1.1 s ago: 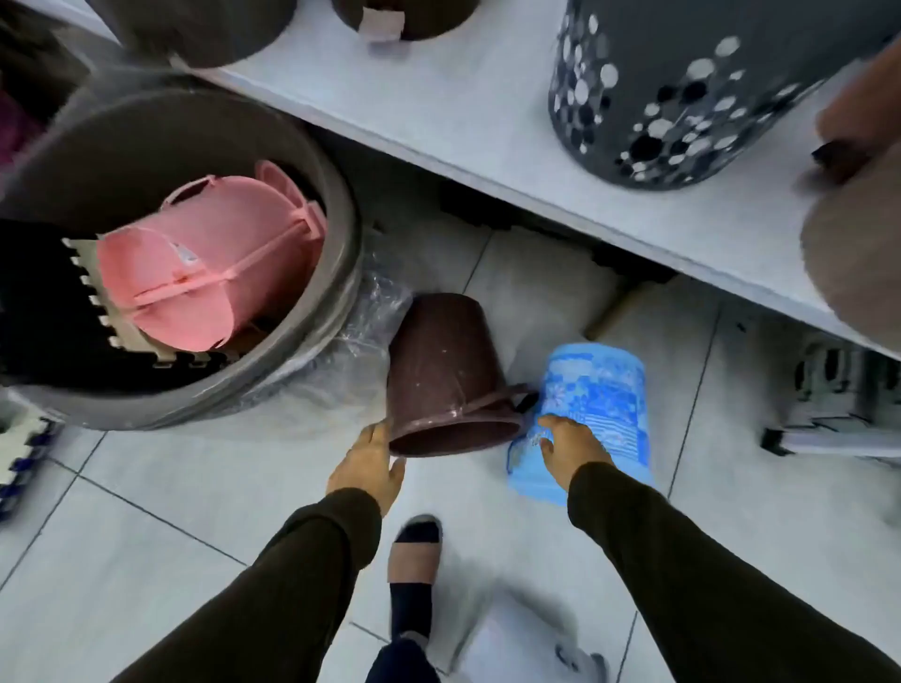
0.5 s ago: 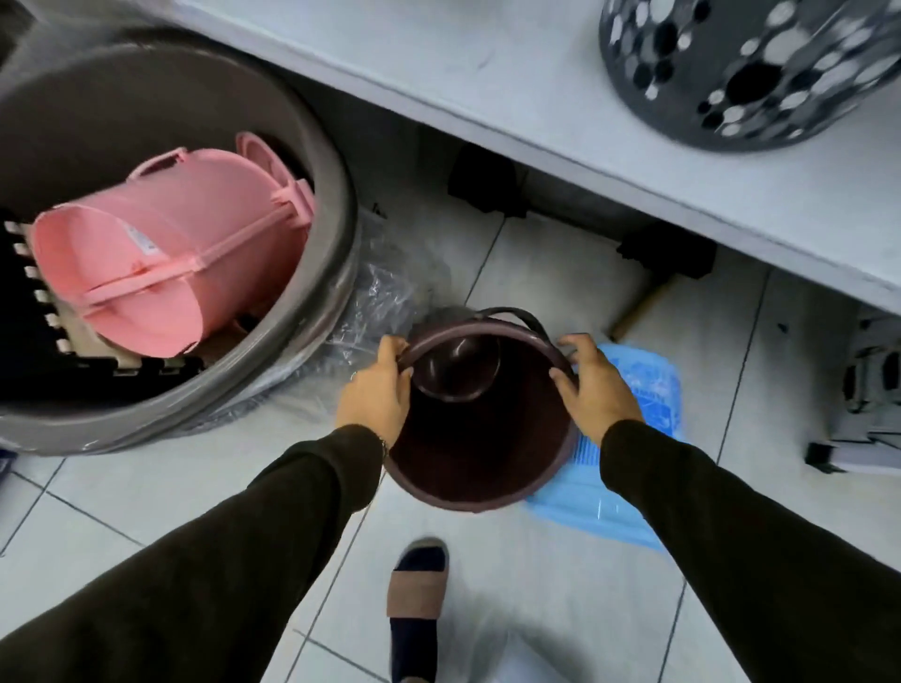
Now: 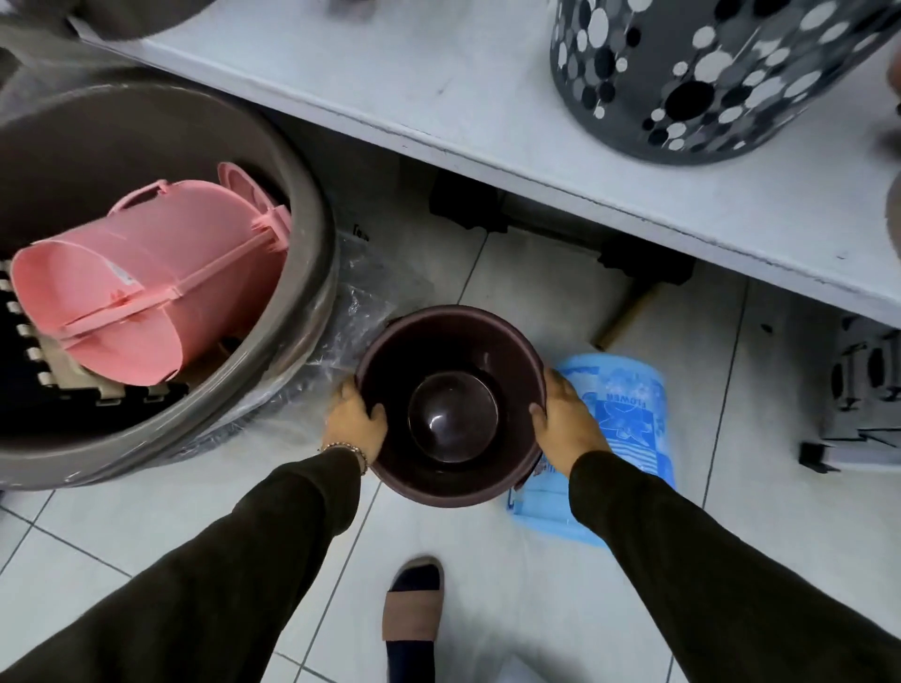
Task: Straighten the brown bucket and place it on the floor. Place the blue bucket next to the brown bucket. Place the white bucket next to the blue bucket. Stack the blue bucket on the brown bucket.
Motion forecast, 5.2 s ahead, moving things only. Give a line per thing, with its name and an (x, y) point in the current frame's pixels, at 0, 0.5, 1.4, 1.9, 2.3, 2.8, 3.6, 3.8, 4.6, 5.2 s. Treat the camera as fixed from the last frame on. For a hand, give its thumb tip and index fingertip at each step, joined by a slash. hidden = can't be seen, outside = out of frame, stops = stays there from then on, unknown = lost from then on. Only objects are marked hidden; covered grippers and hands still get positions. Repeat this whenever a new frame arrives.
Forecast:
blue plastic bucket: (608, 437) (610, 466) (740, 479) (744, 473) (744, 473) (744, 473) (744, 473) (744, 473) (758, 524) (568, 474)
white plastic bucket: (518, 673) (518, 673) (518, 673) (518, 673) (518, 673) outside outside outside stops
left hand: (380, 409)/(358, 377) (527, 537)/(556, 472) (683, 468)/(665, 461) (696, 536)/(652, 487) outside outside outside outside/(493, 682) (713, 638)/(693, 601) outside/(431, 677)
right hand: (538, 405)/(547, 369) (686, 529)/(682, 469) (856, 558)/(893, 506) (876, 596)/outside outside outside outside outside (878, 658)/(849, 628) outside/(819, 672)

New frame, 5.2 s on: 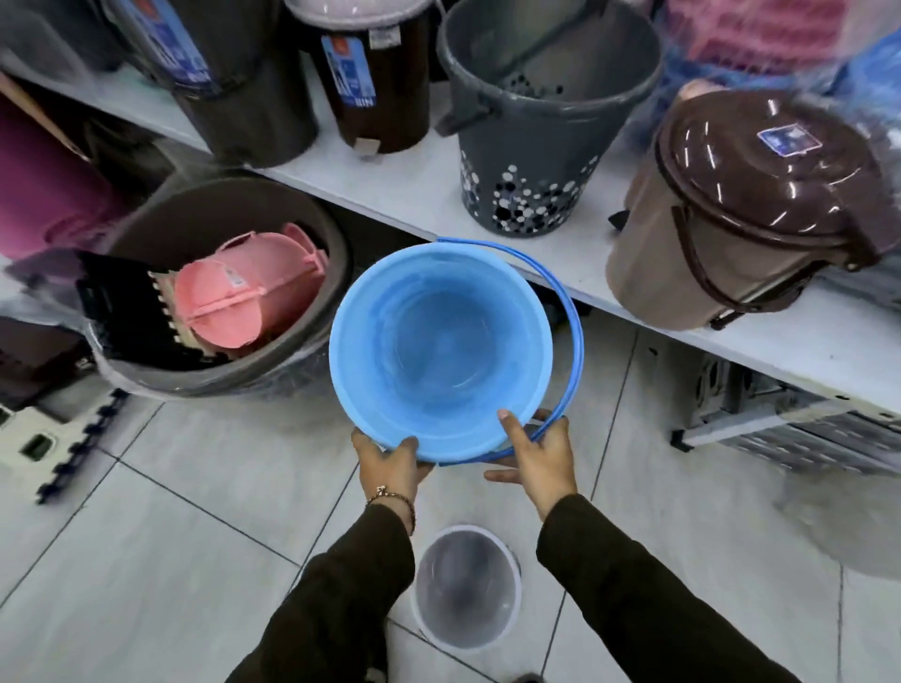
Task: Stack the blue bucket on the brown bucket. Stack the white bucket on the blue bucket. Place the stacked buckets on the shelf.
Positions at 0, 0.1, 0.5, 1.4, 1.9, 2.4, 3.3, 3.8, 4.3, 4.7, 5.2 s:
brown plastic bucket: (413, 374) (413, 374) (413, 374) (413, 374) (413, 374) hidden hidden hidden (421, 411) (398, 315) outside
blue plastic bucket: (441, 352) (412, 342) (412, 360) (404, 371) (404, 371) (404, 371) (404, 371) (406, 382) (388, 375) (286, 222) hidden
white plastic bucket: (466, 587) (466, 587) (466, 587) (466, 587) (475, 578) (455, 444) (403, 369) (401, 383) (379, 376) (281, 235) outside
left hand: (410, 439)/(379, 416) (389, 423)/(362, 404) (383, 401)/(373, 396) (401, 556)/(395, 545) (424, 620)/(422, 600) (399, 509)/(391, 481) (370, 394)/(339, 385) (364, 413)/(358, 398) (323, 431)/(321, 397) (124, 357)/(126, 287) outside
right hand: (497, 413)/(515, 411) (469, 400)/(489, 395) (431, 404)/(455, 398) (484, 589)/(521, 586) (506, 635)/(533, 620) (501, 485)/(519, 486) (432, 396)/(476, 408) (431, 413)/(456, 419) (426, 426)/(446, 415) (378, 335)/(484, 315) unknown

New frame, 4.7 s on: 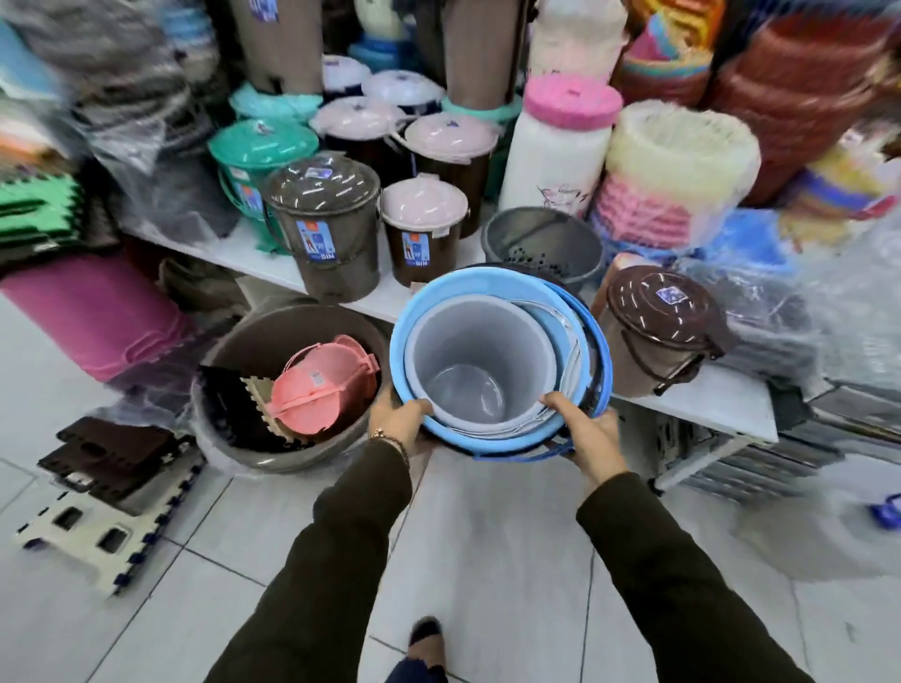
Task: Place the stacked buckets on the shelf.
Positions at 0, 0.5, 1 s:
brown plastic bucket: (507, 394) (575, 196) (565, 221)
blue plastic bucket: (493, 360) (563, 151) (559, 174)
white plastic bucket: (479, 363) (544, 162) (550, 182)
left hand: (430, 415)/(425, 387) (488, 206)/(481, 181) (511, 200)/(507, 191)
right hand: (538, 399)/(558, 391) (621, 180)/(649, 190) (592, 184)/(613, 214)

